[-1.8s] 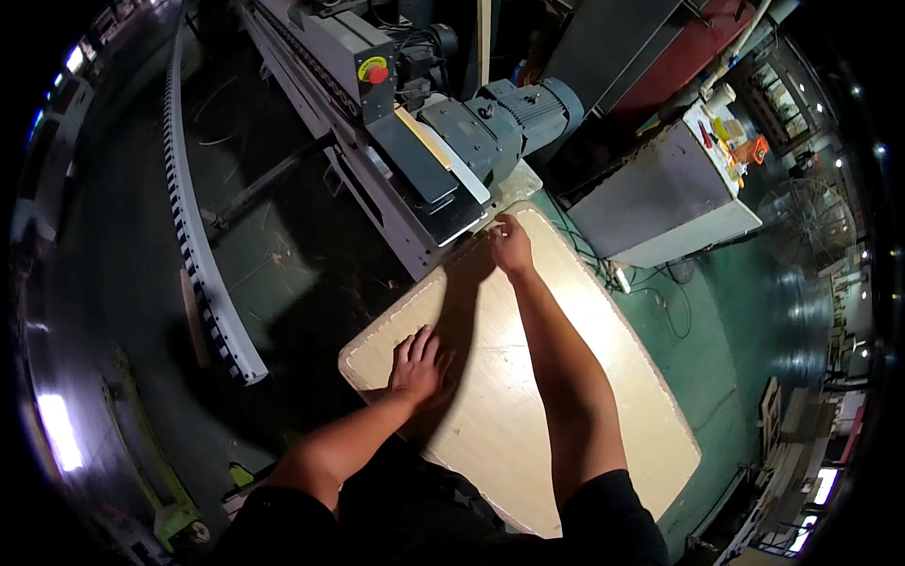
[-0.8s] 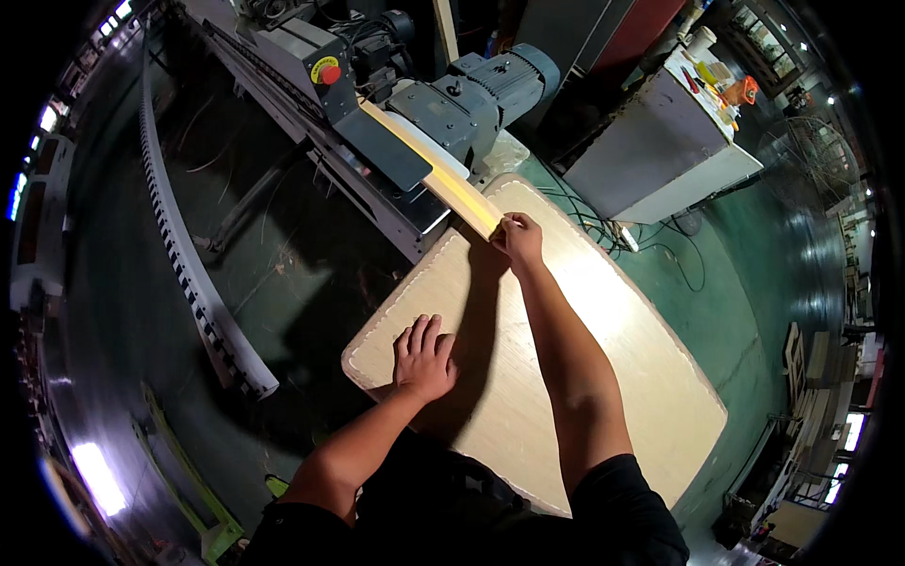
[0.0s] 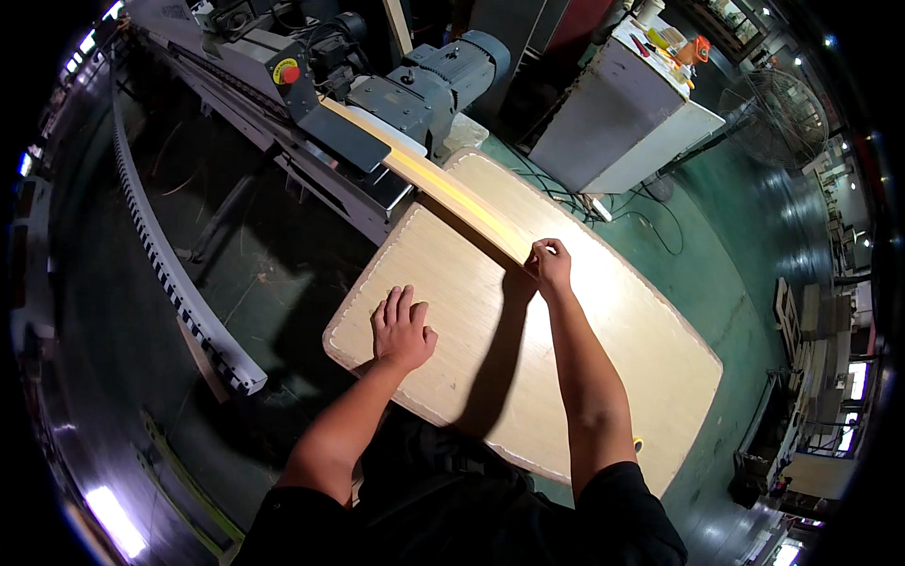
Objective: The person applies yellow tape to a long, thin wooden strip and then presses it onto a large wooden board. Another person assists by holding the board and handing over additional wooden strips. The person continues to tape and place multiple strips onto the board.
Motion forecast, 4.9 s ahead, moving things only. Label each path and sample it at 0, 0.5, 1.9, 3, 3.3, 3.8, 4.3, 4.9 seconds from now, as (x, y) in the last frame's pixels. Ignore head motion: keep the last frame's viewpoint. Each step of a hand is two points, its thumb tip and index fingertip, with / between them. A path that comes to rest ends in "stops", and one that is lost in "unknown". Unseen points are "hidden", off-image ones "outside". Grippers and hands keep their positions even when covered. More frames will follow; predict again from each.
long thin wooden strip: (437, 184) (459, 205) (640, 404) (520, 397) (546, 412) (551, 417) (571, 432) (588, 436)
length of yellow tape: (440, 184) (462, 205) (631, 399) (510, 391) (559, 419) (535, 410) hidden hidden
left hand: (423, 329)/(420, 303) (420, 327)/(416, 301) (571, 301)/(593, 319) (431, 377)/(420, 388) (554, 449)/(552, 444) (602, 441)/(606, 440) (601, 436)/(603, 435) (596, 433)/(604, 433)
right hand: (534, 242)/(536, 244) (571, 277)/(566, 273) (668, 468)/(678, 459) (609, 449)/(611, 446) (602, 456)/(608, 450) (599, 446)/(614, 438) stops

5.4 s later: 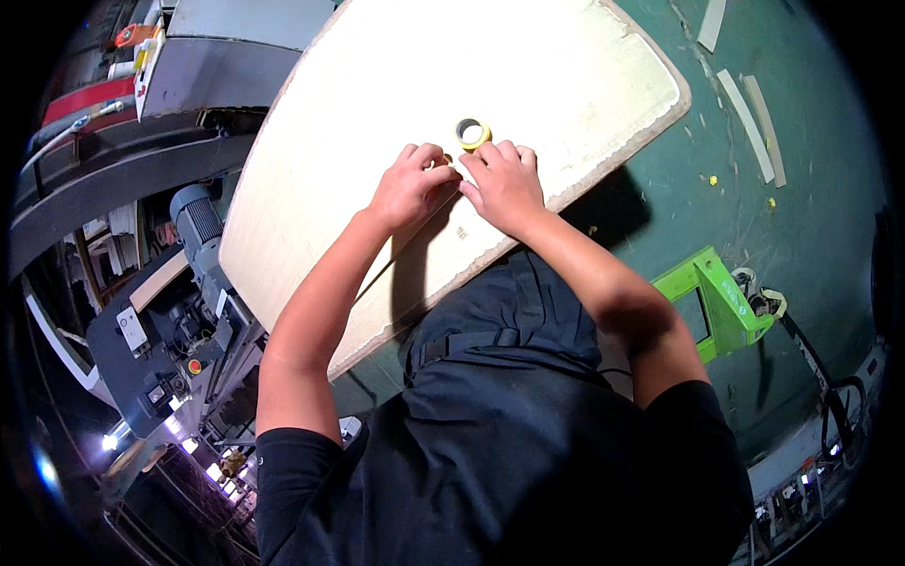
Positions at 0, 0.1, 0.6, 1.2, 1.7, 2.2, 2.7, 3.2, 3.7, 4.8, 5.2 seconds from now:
long thin wooden strip: (382, 260) (382, 260) (440, 202) (374, 255) (383, 253) (383, 254) (448, 194) (321, 329) (344, 294) (364, 281) (434, 207)
length of yellow tape: (445, 160) (446, 159) (410, 201) (369, 253) (373, 254) (380, 249) (453, 173) (315, 332) (337, 301) (352, 289) (434, 182)
left hand: (448, 188)/(453, 176) (447, 186)/(452, 176) (445, 186)/(451, 173) (432, 184)/(450, 174) (436, 173)/(453, 166) (431, 172)/(439, 162) (450, 172)/(440, 169) (450, 171)/(440, 175) (438, 173)/(431, 171) (455, 172)/(440, 178) (433, 184)/(434, 173)

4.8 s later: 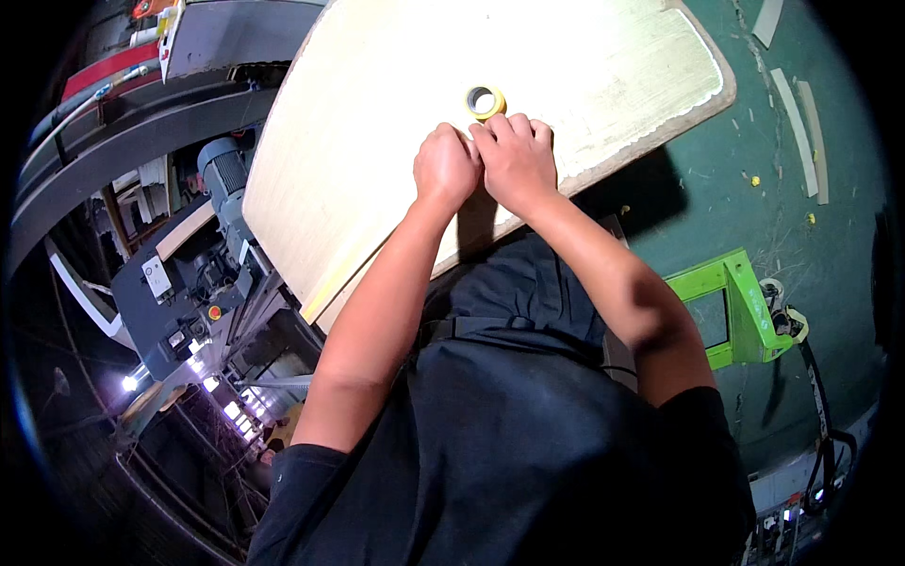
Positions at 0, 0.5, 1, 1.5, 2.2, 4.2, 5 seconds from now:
long thin wooden strip: (368, 246) (444, 176) (384, 219) (392, 213) (389, 218) (378, 232) (381, 238)
length of yellow tape: (362, 250) (453, 147) (381, 219) (384, 215) (385, 212) (380, 237) (367, 251)
left hand: (470, 140)/(456, 145) (446, 152)/(447, 141) (444, 154)/(461, 146) (442, 148)/(460, 144) (438, 143)/(456, 135) (355, 232)/(348, 227) (339, 247)/(333, 237)
right hand: (488, 151)/(476, 132) (473, 158)/(476, 132) (474, 158)/(478, 132) (472, 158)/(478, 136) (473, 156)/(478, 130) (483, 158)/(461, 130) (447, 155)/(421, 130)

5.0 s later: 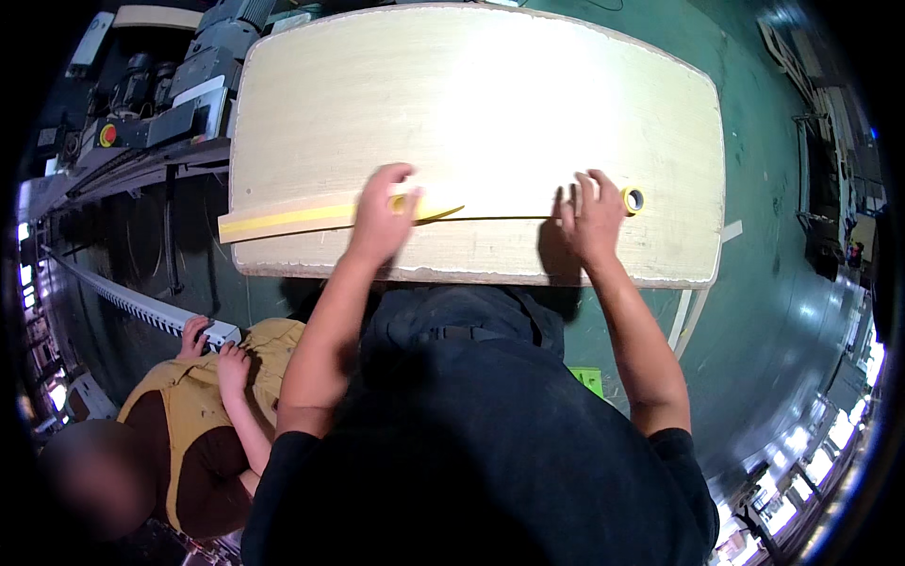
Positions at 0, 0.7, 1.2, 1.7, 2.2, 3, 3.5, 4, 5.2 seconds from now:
long thin wooden strip: (428, 208) (411, 206) (394, 204) (375, 204) (393, 204) (395, 206) (389, 205) (387, 206) (395, 206)
length of yellow tape: (400, 208) (364, 215) (346, 209) (347, 210) (368, 210) (368, 212) (362, 211) (356, 212) (355, 217)
left hand: (416, 187)/(410, 170) (348, 206)/(341, 205) (218, 247)/(218, 240) (238, 226)/(234, 221) (233, 229)/(231, 225) (230, 228)/(228, 225) (231, 227)/(229, 223) (233, 227)/(231, 225) (250, 240)/(249, 243)
right hand: (571, 203)/(578, 173) (487, 196)/(485, 174) (504, 195)/(500, 173) (511, 193)/(507, 170) (506, 197)/(502, 174) (502, 198)/(499, 173) (505, 198)/(501, 174) (507, 197)/(503, 173) (500, 193)/(496, 171)

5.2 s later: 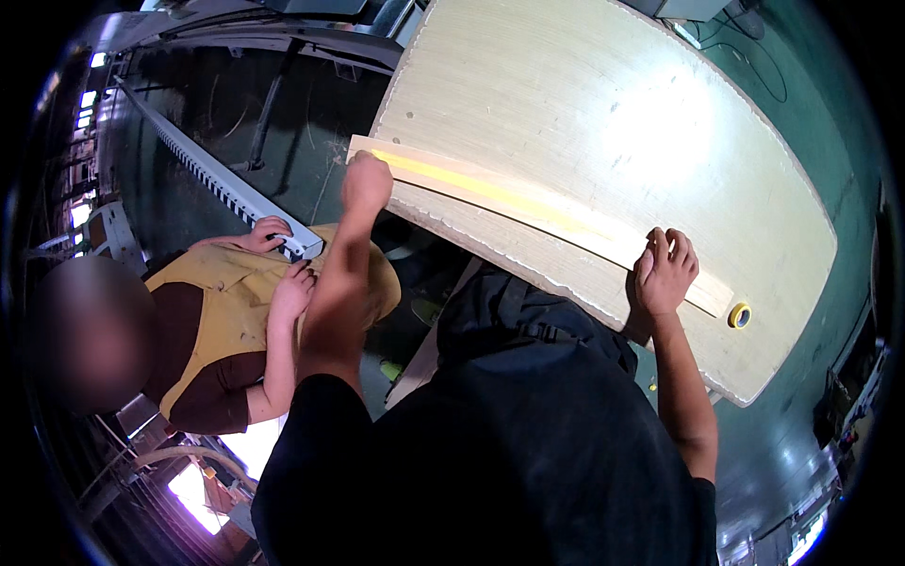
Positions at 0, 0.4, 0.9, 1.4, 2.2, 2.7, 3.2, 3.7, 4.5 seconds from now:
long thin wooden strip: (554, 211) (573, 241) (653, 297) (661, 303) (650, 306) (660, 305) (660, 301) (640, 296) (676, 316)
length of yellow tape: (502, 195) (523, 214) (612, 273) (630, 283) (561, 244) (564, 241) (557, 245) (612, 270) (607, 268)
left hand: (372, 161)/(367, 162) (411, 169)/(410, 173) (537, 238)/(533, 234) (523, 257)/(536, 224) (512, 271)/(527, 233) (537, 283)/(545, 241) (539, 285)/(545, 240) (534, 283)/(541, 238) (575, 309)/(585, 262)
right hand: (649, 252)/(656, 232) (662, 290)/(671, 278) (723, 345)/(733, 334) (558, 257)/(575, 250) (575, 274)/(579, 267) (582, 273)/(578, 248) (573, 266)/(569, 254) (635, 305)/(633, 307) (626, 297)/(627, 288)

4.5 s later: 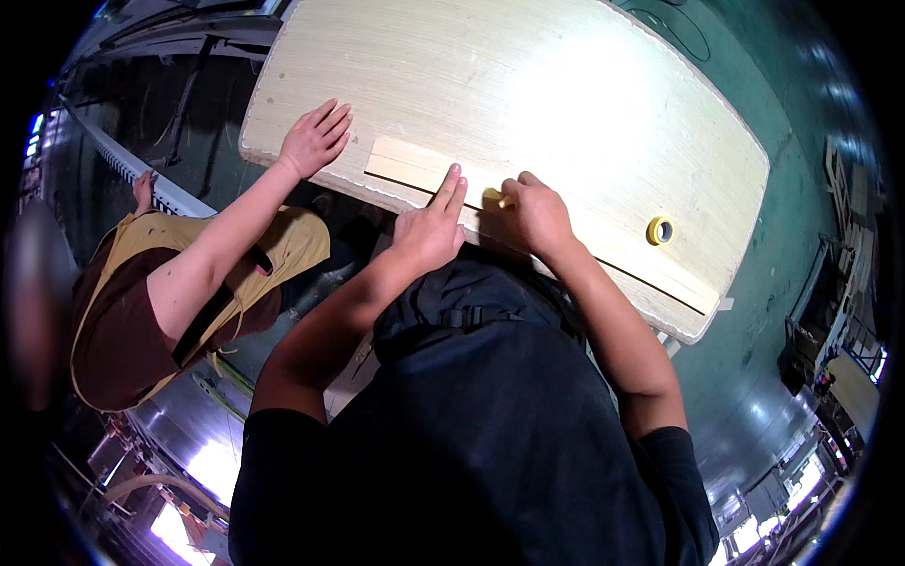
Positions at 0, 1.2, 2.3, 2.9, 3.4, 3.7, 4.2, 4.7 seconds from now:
length of yellow tape: (498, 198) (540, 198) (578, 238) (598, 261) (615, 272) (631, 280) (658, 296) (693, 317)
left hand: (458, 230)/(460, 181) (477, 247)/(488, 196) (511, 255)/(525, 207) (507, 258)/(523, 207) (505, 257)/(521, 207) (503, 258)/(521, 206) stops
right hand: (509, 206)/(508, 198) (531, 200)/(540, 188) (574, 246)/(591, 240) (600, 277)/(612, 279) (618, 293)/(628, 301) (639, 305)/(646, 311) (672, 321)/(676, 326) (710, 342)/(712, 349)

